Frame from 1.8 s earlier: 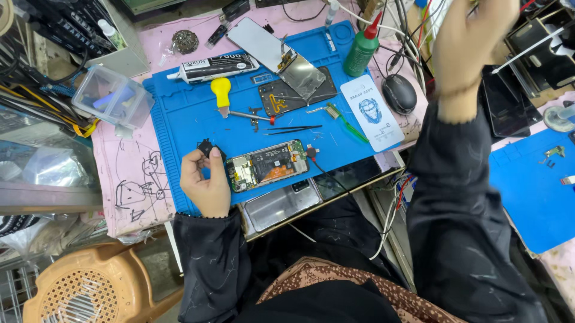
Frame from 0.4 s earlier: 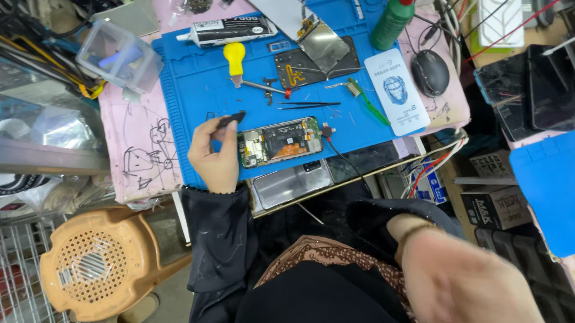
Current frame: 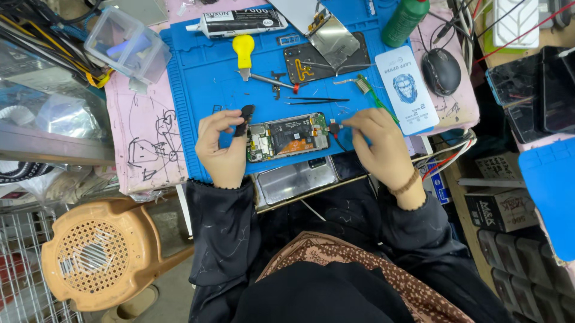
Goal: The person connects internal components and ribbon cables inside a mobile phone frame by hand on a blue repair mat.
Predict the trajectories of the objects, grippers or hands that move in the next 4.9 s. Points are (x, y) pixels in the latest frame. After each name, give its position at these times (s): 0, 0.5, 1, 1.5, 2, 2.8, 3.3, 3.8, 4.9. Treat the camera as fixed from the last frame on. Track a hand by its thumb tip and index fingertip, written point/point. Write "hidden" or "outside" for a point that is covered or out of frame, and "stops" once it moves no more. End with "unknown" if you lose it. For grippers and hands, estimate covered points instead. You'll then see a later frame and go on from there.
opened phone frame with exposed battery: (287, 137) (287, 137) (287, 137) (287, 137) (287, 137) (287, 137) (297, 131) stops
small black plastic cover piece: (243, 120) (244, 116) (245, 116) (244, 116) (243, 116) (245, 108) (238, 97) stops
black charging cable with plug: (334, 128) (335, 128) (338, 129) (338, 129) (340, 130) (342, 132) (343, 128) (341, 128) (347, 126)
left hand: (242, 131)/(239, 122) (244, 121)/(237, 115) (245, 121)/(239, 115) (245, 122)/(237, 116) (244, 122)/(236, 116) (271, 126)/(251, 100) (318, 151)/(300, 112) stops
right hand: (355, 132)/(345, 123) (332, 136)/(330, 126) (333, 136)/(331, 126) (333, 136)/(332, 125) (335, 135)/(331, 125) (352, 136)/(343, 126) (345, 137)/(341, 124) (338, 131)/(338, 119) (343, 123)/(341, 116)

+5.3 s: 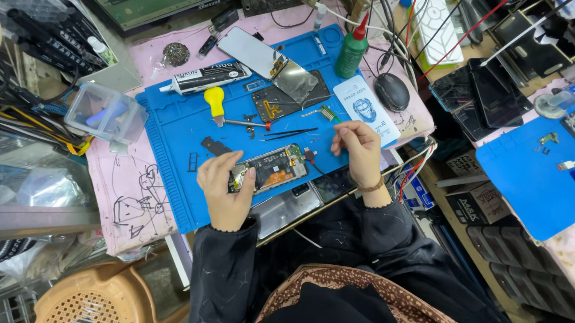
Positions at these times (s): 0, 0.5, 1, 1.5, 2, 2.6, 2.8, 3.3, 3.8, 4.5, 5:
left hand: (255, 172)/(241, 155) (276, 190)/(259, 158) stops
right hand: (341, 131)/(335, 130) (313, 159)/(310, 148) (307, 164)/(303, 154) (308, 163)/(302, 153) (309, 164)/(299, 151) (311, 163)/(290, 149) (312, 164)/(288, 150) (312, 163)/(288, 145) (310, 164)/(294, 144) (315, 164)/(310, 148) (312, 166)/(308, 152)

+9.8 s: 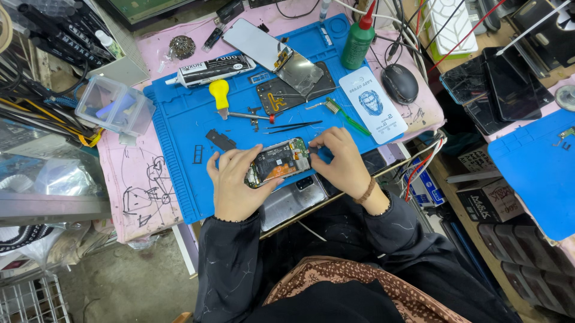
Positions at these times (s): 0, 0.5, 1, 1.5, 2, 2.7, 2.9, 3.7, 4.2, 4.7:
left hand: (282, 184)/(261, 148) (282, 184)/(260, 147) (283, 184)/(260, 148) (282, 184)/(260, 147) (282, 185)/(261, 148) (283, 184)/(260, 148) (283, 184)/(260, 149) (282, 184)/(266, 152) (309, 180)/(303, 157) (309, 177)/(303, 156)

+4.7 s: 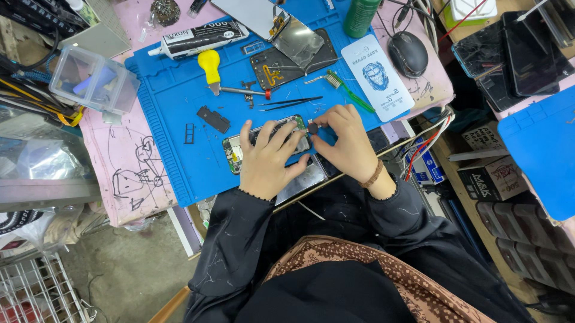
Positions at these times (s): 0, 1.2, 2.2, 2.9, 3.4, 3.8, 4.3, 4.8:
left hand: (306, 155)/(299, 134) (307, 156)/(303, 133) (299, 158)/(303, 134) (300, 160)/(303, 135) (301, 162)/(301, 136) (301, 162)/(301, 136) (270, 163)/(243, 121) (272, 169)/(239, 122)
right hand: (315, 139)/(315, 127) (314, 136)/(316, 125) (312, 159)/(315, 129) (313, 159)/(315, 129) (313, 158)/(314, 129) (313, 158)/(314, 129) (313, 141)/(314, 127) (318, 128)/(321, 119)

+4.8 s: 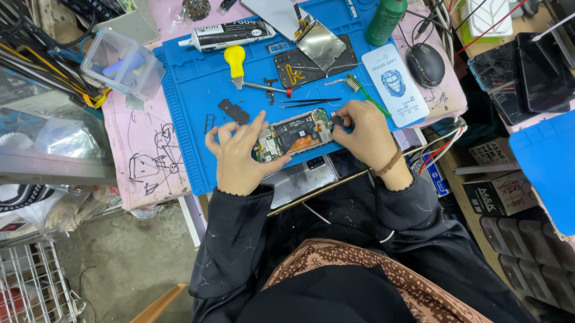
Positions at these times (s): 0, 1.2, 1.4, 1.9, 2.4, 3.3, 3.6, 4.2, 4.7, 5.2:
small black plastic cover piece: (234, 111) (234, 111) (234, 111) (234, 111) (219, 110) (330, 128) (326, 126) (322, 127) stops
black charging cable with plug: (338, 121) (389, 107) (388, 109) (380, 115) (380, 115) hidden hidden hidden hidden hidden
left hand: (289, 162)/(263, 113) (217, 131)/(201, 110) (223, 133)/(207, 113) (220, 132)/(203, 110) (216, 130)/(201, 111) (224, 133)/(218, 121) (226, 134)/(221, 121) (224, 135)/(220, 123) (226, 132)/(222, 120) (231, 137)/(228, 127)
right hand: (336, 127)/(341, 119) (379, 110)/(388, 91) (378, 112)/(385, 93) (301, 125)/(299, 118) (228, 120)/(215, 98) (332, 126)/(326, 111) (326, 121)/(320, 108) (320, 125)/(313, 110) (318, 129)/(310, 113) (321, 130)/(316, 115)

